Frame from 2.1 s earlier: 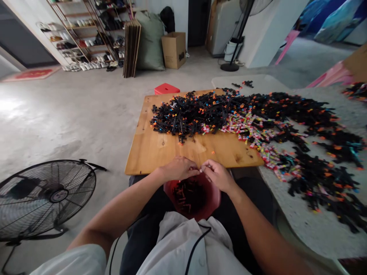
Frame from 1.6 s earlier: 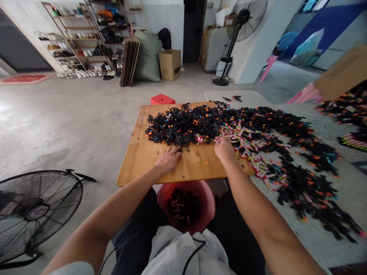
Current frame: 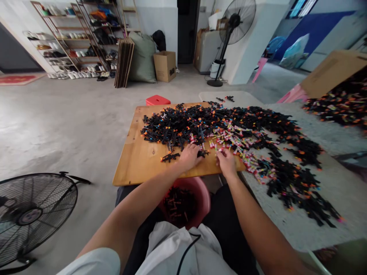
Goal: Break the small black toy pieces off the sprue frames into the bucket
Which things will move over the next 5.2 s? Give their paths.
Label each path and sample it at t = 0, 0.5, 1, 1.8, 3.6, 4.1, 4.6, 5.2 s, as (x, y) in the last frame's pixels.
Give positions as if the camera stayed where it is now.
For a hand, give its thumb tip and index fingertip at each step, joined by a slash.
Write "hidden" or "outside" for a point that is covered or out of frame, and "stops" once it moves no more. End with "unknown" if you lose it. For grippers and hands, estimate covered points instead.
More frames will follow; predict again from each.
black toy gun: (201, 154) (181, 149) (183, 154) (183, 156) hidden hidden hidden (168, 199)
pink and yellow candy stick: (221, 152) (204, 161) (192, 162) (190, 164) hidden hidden hidden hidden
left hand: (202, 157)/(200, 153) (184, 139)/(185, 145) (185, 143)/(189, 150) (183, 146)/(187, 153) (159, 196)/(162, 191) (161, 196)/(164, 190) (163, 195)/(165, 189) (170, 194)/(170, 200)
right hand: (216, 151)/(216, 151) (202, 162)/(201, 161) (191, 163)/(189, 161) (190, 166)/(188, 164) (185, 196)/(185, 196) unknown

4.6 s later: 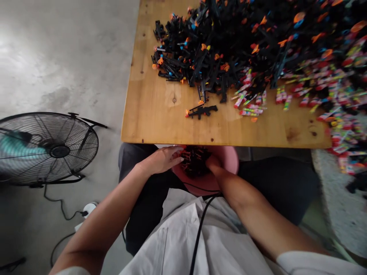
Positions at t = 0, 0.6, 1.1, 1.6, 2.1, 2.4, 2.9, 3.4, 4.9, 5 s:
black toy rifle with orange tip: (202, 111) (202, 111) (202, 111) (202, 111) (202, 111) (202, 111) (202, 111) (205, 114) (231, 137) (230, 137)
black toy gun: hidden (192, 168) (196, 156) (207, 154) (207, 151) (208, 155) (209, 155) hidden hidden hidden
pink and yellow candy stick: hidden hidden (245, 109) (227, 134) (222, 145) (224, 148) (219, 155) hidden hidden hidden
pink and yellow candy stick: hidden hidden hidden hidden hidden hidden hidden (248, 107) (241, 124) (240, 124)
left hand: (184, 160)/(186, 151) (198, 167)/(194, 169) (211, 146)/(206, 148) (228, 155)/(219, 146) (230, 163)/(216, 161) (227, 168)/(214, 165) (213, 154)/(210, 145) (206, 119)/(203, 109) (239, 134)/(228, 139) (239, 134)/(225, 142)
right hand: (205, 155)/(206, 153) (198, 172)/(196, 171) (249, 111)/(244, 110) (228, 133)/(223, 131) (224, 146)/(216, 140) (224, 151)/(217, 144) (225, 155)/(219, 153) (247, 111)/(244, 108) (247, 122)/(239, 121) (249, 122)/(239, 121)

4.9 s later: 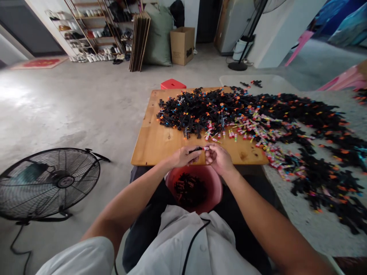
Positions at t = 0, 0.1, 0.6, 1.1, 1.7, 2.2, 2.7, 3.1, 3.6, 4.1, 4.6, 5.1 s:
black toy rifle with orange tip: (196, 150) (195, 151) (196, 151) (196, 152) (197, 154) (197, 155) (198, 158) (198, 164) hidden hidden hidden hidden
black toy gun: hidden hidden hidden hidden hidden hidden hidden hidden hidden (180, 136) (189, 142) (192, 144)
pink and yellow candy stick: (207, 148) (207, 148) (205, 150) (205, 149) (206, 151) (206, 153) (205, 155) (206, 162) hidden hidden hidden hidden
pink and yellow candy stick: hidden hidden hidden hidden hidden hidden hidden hidden (214, 139) (208, 145) (200, 149) (202, 150)
left hand: (203, 151)/(201, 157) (203, 152)/(200, 159) (202, 153)/(202, 157) (203, 153)/(201, 161) (202, 156)/(198, 163) (201, 157)/(199, 163) (202, 160)/(200, 163) (204, 167)/(201, 169) unknown
right hand: (209, 147)/(207, 147) (210, 147)/(207, 147) (209, 147)/(206, 149) (208, 144)/(206, 151) (208, 146)/(207, 152) (209, 147)/(206, 153) (208, 149)/(206, 155) (208, 157)/(206, 163) (215, 140)/(214, 141) (208, 145)/(208, 148) (200, 150)/(199, 152) (204, 150)/(203, 153)

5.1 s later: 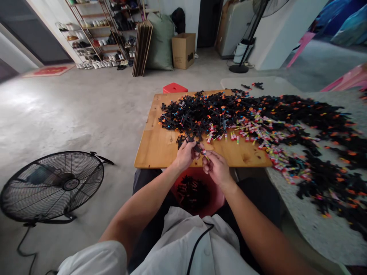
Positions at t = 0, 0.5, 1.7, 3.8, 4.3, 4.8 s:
black toy gun: (194, 147) (194, 145) (191, 146) (192, 164) hidden hidden
pink and yellow candy stick: (204, 152) (205, 154) (206, 155) (205, 173) hidden hidden
pink and yellow candy stick: hidden hidden hidden hidden (210, 137) (195, 152)
left hand: (198, 142)/(195, 143) (201, 143)/(196, 143) (201, 151)/(197, 149) unknown
right hand: (206, 152)/(205, 155) (207, 153)/(206, 160) (208, 155)/(204, 159) (206, 174)/(207, 181) (210, 137)/(212, 141) (193, 148)/(196, 149)

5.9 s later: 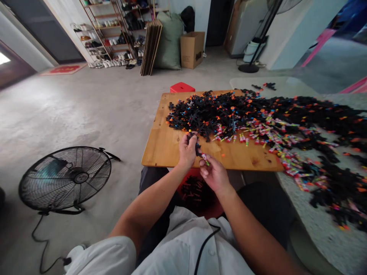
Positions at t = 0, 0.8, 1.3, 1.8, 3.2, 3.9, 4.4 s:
black toy gun: (194, 144) (195, 145) (194, 146) (197, 157) hidden hidden hidden
pink and yellow candy stick: (205, 159) (204, 159) (202, 160) (209, 170) hidden hidden hidden
left hand: (197, 135)/(196, 135) (196, 135)/(196, 137) (195, 137)/(193, 142) (186, 139)/(188, 141) (210, 138)/(208, 143) (216, 142)/(208, 148) (218, 142)/(211, 147)
right hand: (206, 156)/(203, 156) (205, 157)/(203, 160) (203, 160)/(200, 165) (206, 167)/(207, 174) (215, 151)/(216, 154) (219, 155)/(217, 153) (222, 156)/(219, 153)

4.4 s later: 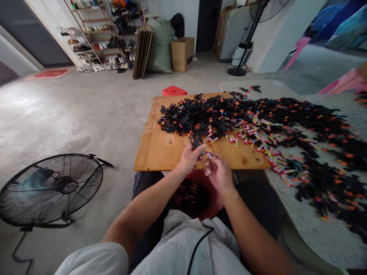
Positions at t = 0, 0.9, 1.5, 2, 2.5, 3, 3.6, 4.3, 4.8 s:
black toy gun: (197, 145) (194, 166) (193, 181) hidden hidden hidden hidden hidden hidden
black toy gun: hidden hidden hidden (197, 136) (192, 149) (190, 149) (195, 152) (196, 156) (196, 159)
pink and yellow candy stick: (209, 156) (211, 155) (209, 178) hidden hidden hidden hidden hidden hidden
pink and yellow candy stick: hidden hidden hidden hidden (204, 142) (204, 143) (202, 148) (203, 152) (204, 156)
right hand: (212, 157)/(210, 155) (212, 156)/(212, 157) (209, 170)/(211, 175) (207, 143)/(203, 141) (205, 145)/(202, 144) (201, 145)/(201, 143) (204, 148)/(200, 147) (204, 153)/(201, 152) (204, 157)/(201, 156)

